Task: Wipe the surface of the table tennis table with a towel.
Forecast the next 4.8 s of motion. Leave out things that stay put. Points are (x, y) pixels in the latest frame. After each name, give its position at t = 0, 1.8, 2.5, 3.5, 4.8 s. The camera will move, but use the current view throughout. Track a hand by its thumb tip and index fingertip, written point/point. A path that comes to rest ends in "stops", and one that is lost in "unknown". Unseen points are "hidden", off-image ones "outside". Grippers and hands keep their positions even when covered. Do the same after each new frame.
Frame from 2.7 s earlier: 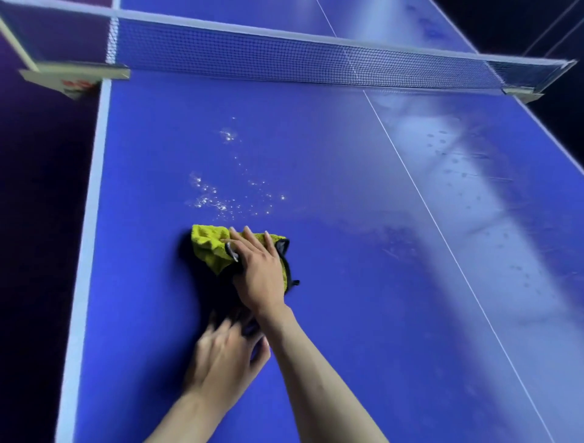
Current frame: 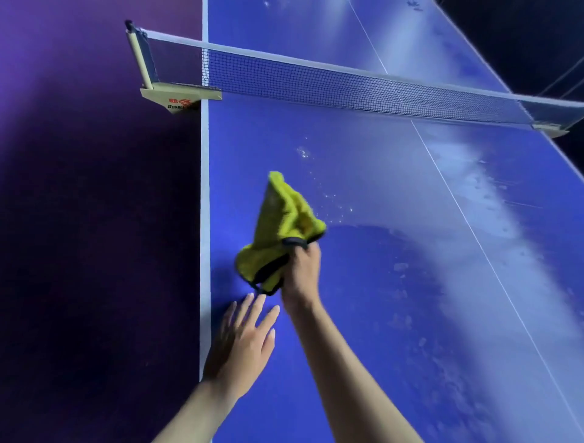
yellow-green towel with black trim: (279, 233) (278, 302) (352, 283) (419, 235) (380, 211)
left hand: (266, 328)/(267, 311) (255, 366)/(254, 346) (229, 321)/(242, 308) (341, 266)/(355, 253) (357, 228)/(355, 237)
right hand: (285, 247)/(280, 241) (291, 289)/(282, 279) (373, 275)/(368, 274) (401, 225)/(414, 228) (364, 217)/(372, 195)

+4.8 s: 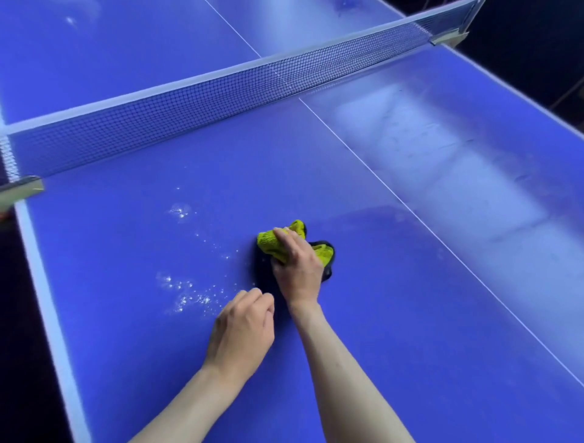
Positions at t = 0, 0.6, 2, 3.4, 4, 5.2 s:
yellow-green towel with black trim: (294, 248) (349, 215) (153, 341) (295, 222) (335, 200) (259, 214)
left hand: (262, 309)/(264, 321) (167, 338)/(170, 343) outside (244, 298)/(266, 280) (262, 297)/(274, 281) (261, 294)/(276, 280)
right hand: (279, 263)/(275, 234) (350, 224)/(350, 196) (143, 355)/(146, 312) (297, 222)/(300, 197) (322, 211)/(324, 189) (245, 215)/(249, 197)

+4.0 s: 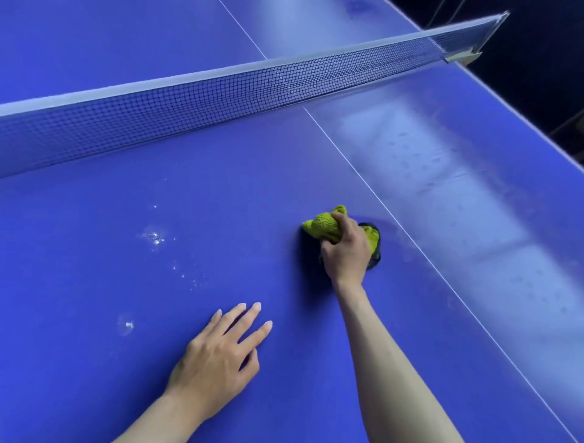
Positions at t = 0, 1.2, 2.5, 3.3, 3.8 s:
yellow-green towel with black trim: (341, 235) (253, 247) outside (4, 404) (74, 325)
left hand: (250, 353)/(265, 329) (249, 348)/(267, 328) outside outside outside
right hand: (325, 246)/(329, 220) (237, 249)/(242, 226) outside outside (80, 316)/(93, 305)

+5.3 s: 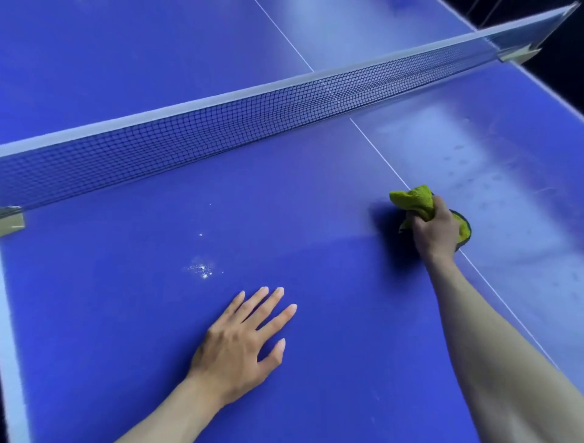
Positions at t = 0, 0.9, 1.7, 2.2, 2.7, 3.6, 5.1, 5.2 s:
yellow-green towel with black trim: (429, 216) (87, 327) (80, 342) outside (185, 276) (395, 202) (163, 243) (91, 273)
left hand: (277, 339)/(287, 304) outside outside outside (97, 349)/(95, 353) (245, 294)/(261, 270) outside outside
right hand: (411, 215)/(419, 202) (55, 353)/(69, 309) (69, 345)/(76, 328) outside (192, 258)/(199, 257) (379, 214)/(384, 182) (152, 265)/(156, 228) (75, 301)/(77, 257)

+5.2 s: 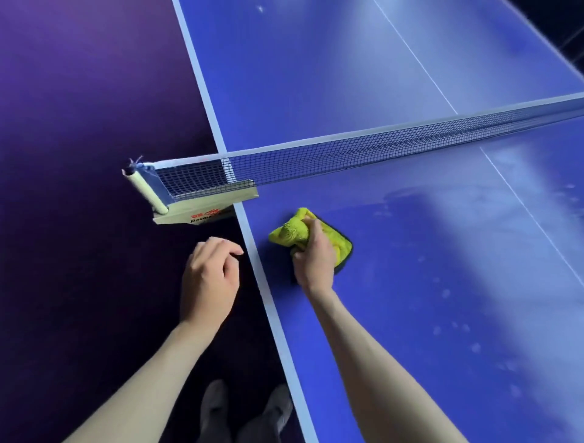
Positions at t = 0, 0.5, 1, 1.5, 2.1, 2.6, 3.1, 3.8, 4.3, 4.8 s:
yellow-green towel with black trim: (312, 238) (316, 242) (250, 241) (403, 210) (513, 188) (461, 173) (493, 154) (493, 162) (427, 174) (305, 206)
left hand: (222, 258)/(237, 257) (183, 254)/(200, 255) (191, 254)/(207, 256) (351, 227)/(360, 229) (403, 236)/(405, 225) (401, 237)/(406, 224) (400, 236)/(406, 224) (401, 235)/(407, 224) (401, 226)/(401, 229) (267, 240)/(275, 243)
right hand: (299, 257)/(302, 225) (318, 244)/(328, 224) (251, 243)/(247, 227) (409, 199)/(406, 205) (521, 179)/(524, 181) (442, 172)/(452, 166) (486, 151)/(495, 150) (484, 158)/(485, 160) (412, 176)/(421, 157) (293, 216)/(301, 187)

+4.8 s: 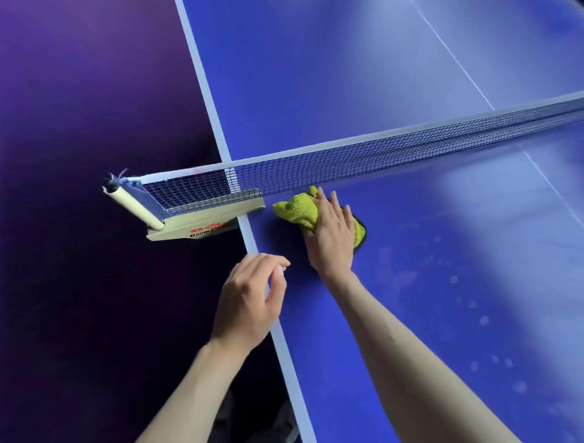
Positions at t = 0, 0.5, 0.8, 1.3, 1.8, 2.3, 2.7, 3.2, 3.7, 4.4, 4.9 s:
yellow-green towel with black trim: (318, 217) (307, 228) (341, 206) (277, 250) (276, 230) (331, 203) (407, 194) (485, 186) (489, 165) (561, 210) (578, 234)
left hand: (275, 266)/(285, 266) (170, 279)/(189, 274) (170, 282)/(189, 277) (206, 259)/(218, 260) (201, 223)/(210, 222) (201, 202)/(212, 202) (288, 200)/(299, 197) (376, 212)/(371, 186) (367, 210)/(375, 187) (364, 216)/(368, 197) (390, 245)/(394, 230)
right hand: (305, 230)/(314, 196) (309, 228)/(311, 210) (322, 212)/(330, 192) (274, 247)/(278, 227) (253, 239)/(271, 221) (312, 203)/(326, 194) (397, 199)/(410, 179) (473, 191)/(487, 182) (479, 167)/(488, 156) (544, 208)/(558, 206) (564, 237)/(577, 225)

